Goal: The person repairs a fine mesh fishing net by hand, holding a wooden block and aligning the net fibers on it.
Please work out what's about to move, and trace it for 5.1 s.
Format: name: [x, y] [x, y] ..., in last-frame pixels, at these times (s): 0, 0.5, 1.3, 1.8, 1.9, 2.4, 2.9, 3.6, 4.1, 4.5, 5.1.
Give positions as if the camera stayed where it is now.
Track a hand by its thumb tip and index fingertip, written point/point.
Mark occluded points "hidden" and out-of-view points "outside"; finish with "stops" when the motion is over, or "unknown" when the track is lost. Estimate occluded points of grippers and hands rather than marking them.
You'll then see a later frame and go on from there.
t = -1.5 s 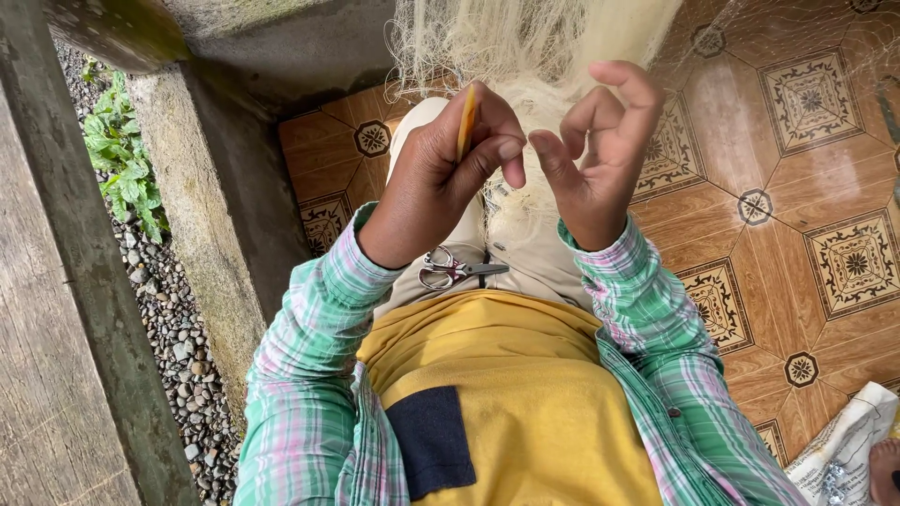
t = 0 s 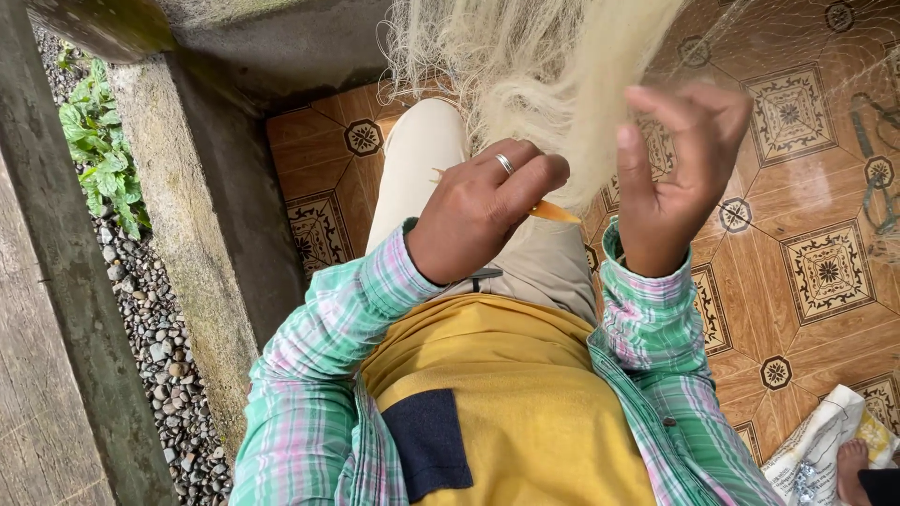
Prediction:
orange netting needle: [513, 200] [521, 200] [486, 151] [481, 155] [481, 155] [458, 99] [529, 124] [420, 137] [417, 128] [438, 126] [440, 139]
cream fine mesh fishing net: [548, 77] [550, 83] [544, 98] [540, 100] [540, 100] [555, 76] [572, 58] [524, 75] [517, 65] [515, 64] [509, 71]
left hand: [536, 179]/[553, 176] [558, 170]/[579, 166] [530, 143]/[526, 131] [525, 144]/[518, 138] [525, 145]/[521, 136] [537, 91]/[535, 97] [608, 123]/[612, 118] [493, 129]/[494, 133] [487, 126]/[481, 131] [502, 132]/[482, 146] [504, 129]/[499, 132]
right hand: [630, 119]/[636, 96] [578, 141]/[579, 153] [575, 136]/[574, 143] [569, 151]/[570, 156] [569, 151]/[569, 157] [587, 70]/[598, 75] [635, 126]/[630, 117] [549, 110]/[530, 73] [503, 108]/[498, 108] [508, 126]/[501, 128] [525, 107]/[520, 105]

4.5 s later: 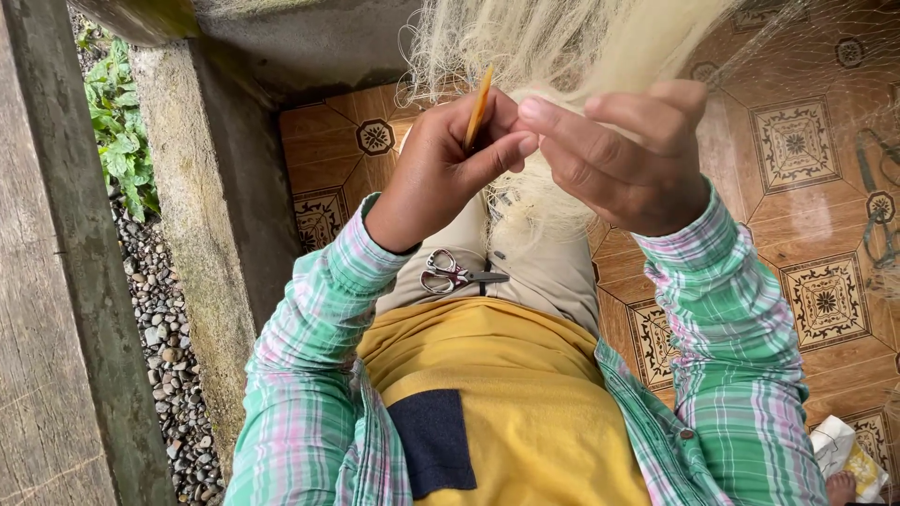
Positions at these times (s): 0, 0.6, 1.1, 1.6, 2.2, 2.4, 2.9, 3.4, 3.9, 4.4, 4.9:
orange netting needle: [472, 128] [475, 141] [480, 138] [491, 171] [494, 176] [495, 180] [505, 189] [506, 188] [509, 191] [508, 193] [494, 209]
cream fine mesh fishing net: [555, 73] [550, 79] [556, 80] [570, 102] [574, 102] [576, 98] [575, 101] [577, 102] [575, 102] [580, 101] [585, 98]
left hand: [536, 139]/[514, 150] [540, 135]/[534, 137] [545, 154]/[547, 152] [556, 159]/[550, 160] [559, 159]/[549, 164] [557, 162]/[556, 162] [554, 168]/[558, 167] [551, 165]/[557, 168] [556, 166]/[562, 166] [560, 164]/[563, 164] [543, 178]/[549, 174]
right hand: [542, 133]/[535, 134] [561, 115]/[555, 113] [571, 127]/[564, 142] [562, 193]/[583, 153] [590, 165]/[589, 168] [598, 189]/[606, 158] [593, 166]/[592, 162] [599, 160]/[591, 162] [595, 181]/[580, 178] [584, 160]/[584, 163] [577, 131]/[577, 135]

